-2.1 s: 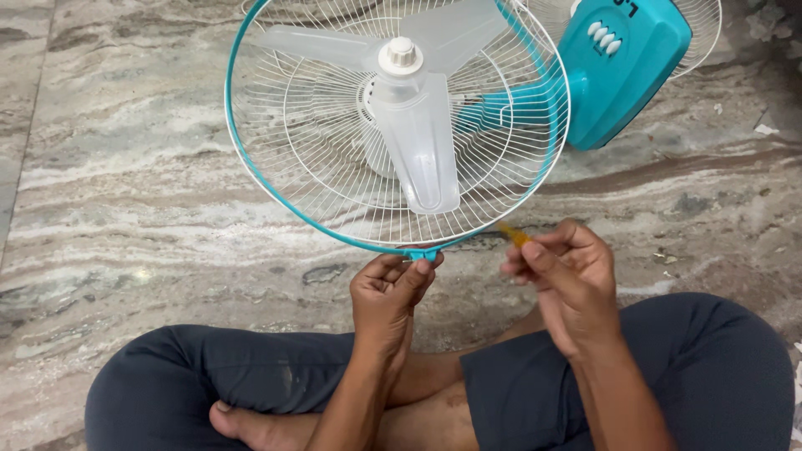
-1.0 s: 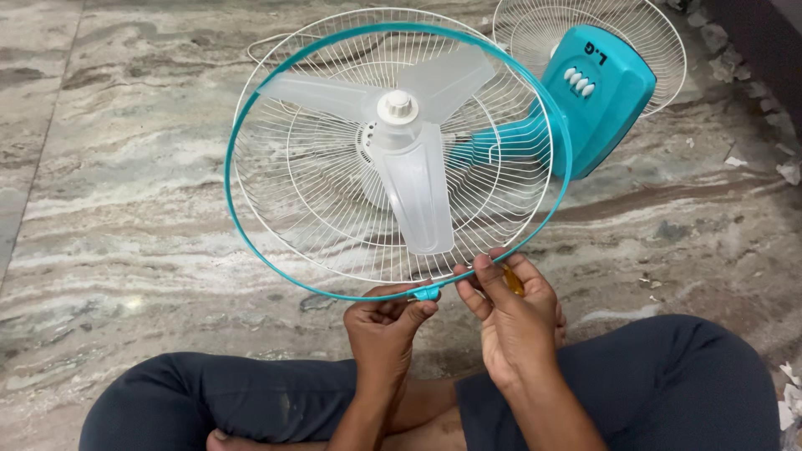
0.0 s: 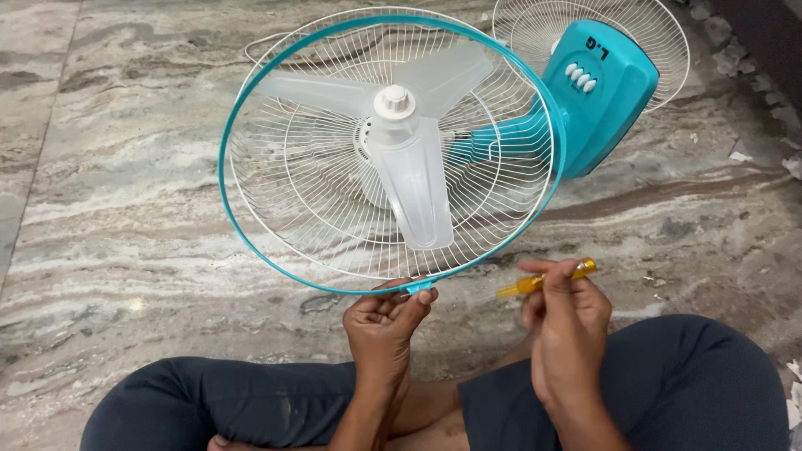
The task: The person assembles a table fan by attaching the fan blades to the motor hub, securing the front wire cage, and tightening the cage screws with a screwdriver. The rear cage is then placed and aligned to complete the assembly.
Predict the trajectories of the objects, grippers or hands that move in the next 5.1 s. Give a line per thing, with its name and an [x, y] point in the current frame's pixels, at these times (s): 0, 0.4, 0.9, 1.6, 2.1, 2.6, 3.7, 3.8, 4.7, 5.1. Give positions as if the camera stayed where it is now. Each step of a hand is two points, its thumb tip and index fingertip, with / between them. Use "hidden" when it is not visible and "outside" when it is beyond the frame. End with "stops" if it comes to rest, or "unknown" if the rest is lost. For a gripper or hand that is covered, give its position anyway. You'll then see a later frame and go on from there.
yellow-handled screwdriver: [536, 282] [496, 280] [494, 281] [498, 292] [481, 317] stops
left hand: [423, 294]/[412, 281] [423, 296]/[412, 282] [425, 298]/[413, 281] [425, 298]/[413, 282] [427, 298]/[414, 284] [430, 298]/[419, 283] [415, 297]/[423, 282] [415, 298]/[423, 283] [399, 299]/[386, 285] [402, 298]/[393, 292]
right hand: [562, 263]/[527, 268] [510, 273]/[496, 267] [506, 275]/[503, 263] [466, 282]/[476, 271] [444, 299]/[435, 295] [439, 297]/[436, 289] [435, 297]/[439, 311] [435, 296]/[438, 311] [431, 295]/[435, 295] [434, 296]/[432, 298]

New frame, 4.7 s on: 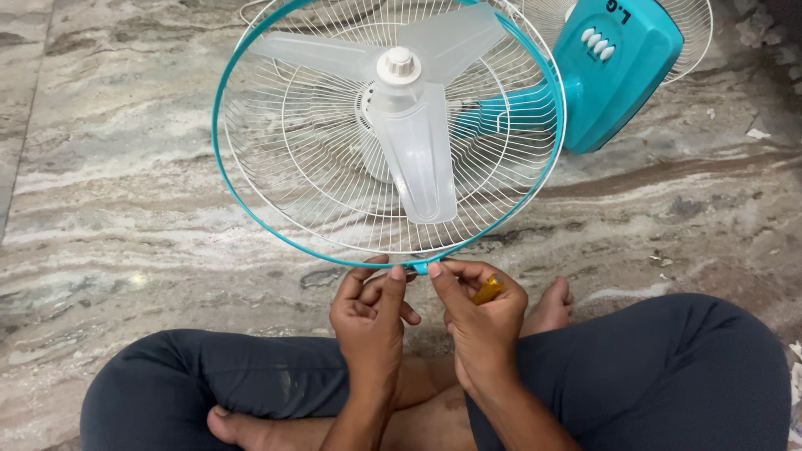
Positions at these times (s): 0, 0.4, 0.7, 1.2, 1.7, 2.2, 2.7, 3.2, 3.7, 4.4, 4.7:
teal plastic fan rim ring: [386, 125] [383, 126] [397, 124] [395, 125] [393, 125] [398, 126] [397, 122] [400, 116] [398, 122] [391, 139] [390, 134]
yellow-handled screwdriver: [482, 294] [481, 296] [481, 296] [481, 295] [481, 297] [480, 296] [475, 294] [601, 174] [579, 126] [565, 134] [566, 141]
left hand: [401, 274]/[388, 259] [404, 272]/[395, 266] [405, 269]/[403, 266] [412, 276]/[406, 265] [412, 277]/[411, 267] [413, 277]/[410, 265] [400, 271]/[392, 266] [388, 254]/[326, 240] [360, 253]/[317, 240] [249, 37]/[228, 22] [272, 13]/[263, 21]
right hand: [435, 270]/[439, 270] [438, 271]/[436, 273] [436, 274]/[436, 276] [437, 273]/[436, 272] [435, 275]/[432, 273] [433, 275]/[434, 273] [428, 275]/[450, 264] [566, 155]/[578, 143] [552, 111]/[561, 103] [548, 128]/[554, 114] [544, 131]/[551, 115]

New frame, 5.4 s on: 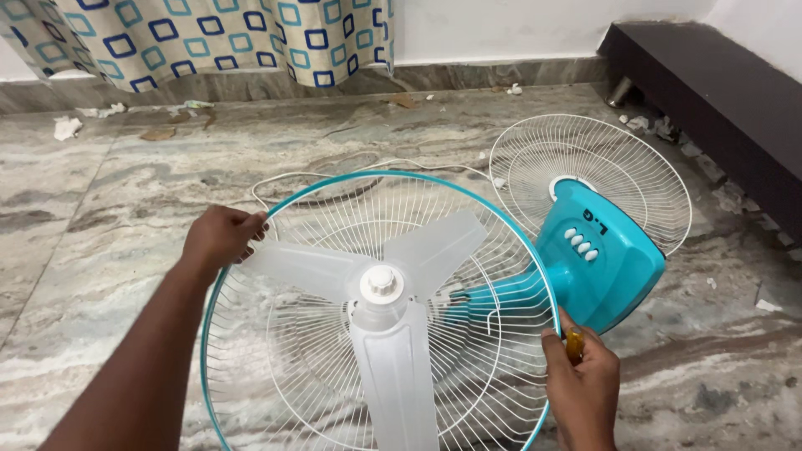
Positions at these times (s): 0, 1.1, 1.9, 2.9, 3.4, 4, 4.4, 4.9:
teal plastic fan rim ring: [380, 336] [374, 324] [365, 323] [363, 311] [367, 313] [374, 331] [382, 350] [380, 344]
yellow-handled screwdriver: [574, 347] [572, 349] [578, 343] [580, 341] [579, 340] [577, 337] [584, 344] [567, 386]
left hand: [265, 216]/[261, 233] [385, 171]/[387, 169] [400, 176]/[400, 176] [464, 198]/[466, 202] [459, 188]/[456, 181] [218, 298]/[187, 279] [210, 361]/[205, 355] [196, 423]/[180, 368]
right hand: [544, 333]/[552, 310] [543, 336]/[550, 307] [551, 322]/[548, 323] [553, 317]/[544, 324] [550, 315]/[544, 314] [548, 323]/[555, 314] [552, 332]/[559, 321] [524, 380]/[550, 338]

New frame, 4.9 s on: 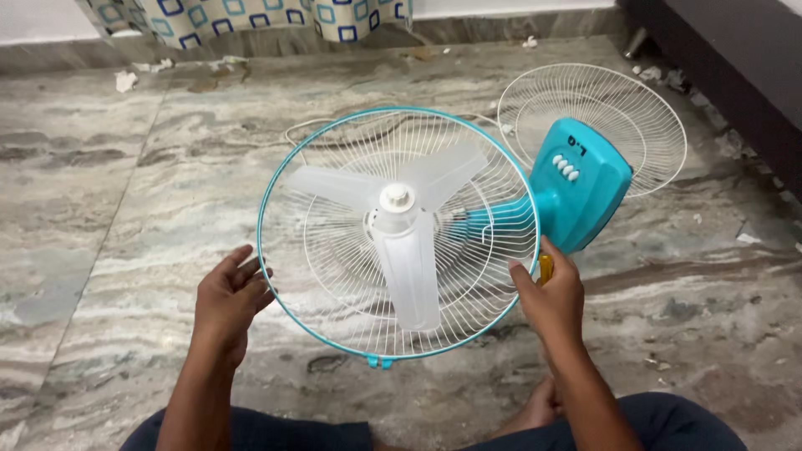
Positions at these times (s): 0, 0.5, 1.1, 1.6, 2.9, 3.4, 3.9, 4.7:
yellow-handled screwdriver: [545, 268] [534, 292] [451, 371] [439, 380] [422, 385] [425, 398] [422, 398] [428, 396]
left hand: [263, 284]/[248, 249] [288, 299]/[268, 271] [312, 320]/[286, 289] [357, 375]/[374, 354] [376, 369]/[382, 355] [373, 373]/[383, 358] [375, 371]/[378, 353] [364, 352]/[359, 360]
right hand: [512, 262]/[536, 235] [502, 289]/[538, 260] [433, 374]/[433, 350] [450, 371]/[434, 350] [434, 373]/[421, 361] [419, 373]/[419, 367] [420, 386]/[415, 371] [419, 373]/[412, 357]

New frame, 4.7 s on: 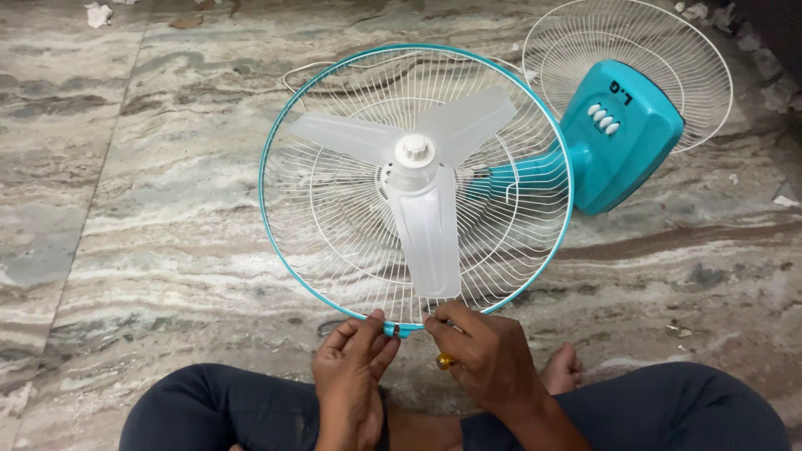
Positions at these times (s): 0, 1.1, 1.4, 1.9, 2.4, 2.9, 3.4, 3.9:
yellow-handled screwdriver: [446, 361] [455, 345] [548, 297] [573, 278] [570, 266] [563, 264] [483, 326] [466, 332]
left hand: [375, 315]/[370, 324] [365, 307]/[359, 314] [365, 308]/[352, 323] [370, 310]/[347, 322] [380, 318]/[355, 326] [374, 313]/[348, 320] [374, 320]/[352, 315] [373, 325]/[379, 324]
right hand: [436, 337]/[428, 321] [428, 327]/[434, 296] [515, 267]/[535, 261] [526, 262]/[546, 240] [529, 263]/[552, 242] [547, 249]/[546, 248] [498, 327]/[511, 312] [479, 338]/[488, 326]

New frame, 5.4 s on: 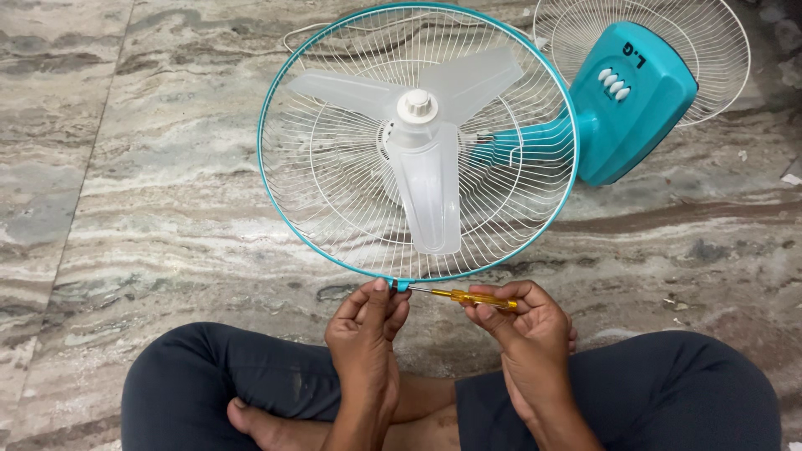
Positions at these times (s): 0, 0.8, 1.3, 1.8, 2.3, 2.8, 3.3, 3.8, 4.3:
right hand: [481, 306]/[493, 295] [478, 307]/[490, 298] [479, 303]/[477, 289] [473, 306]/[485, 303] [471, 307]/[479, 308] [472, 303]/[474, 311] [475, 301]/[481, 310] [478, 295]/[484, 304] [483, 281]/[485, 306]

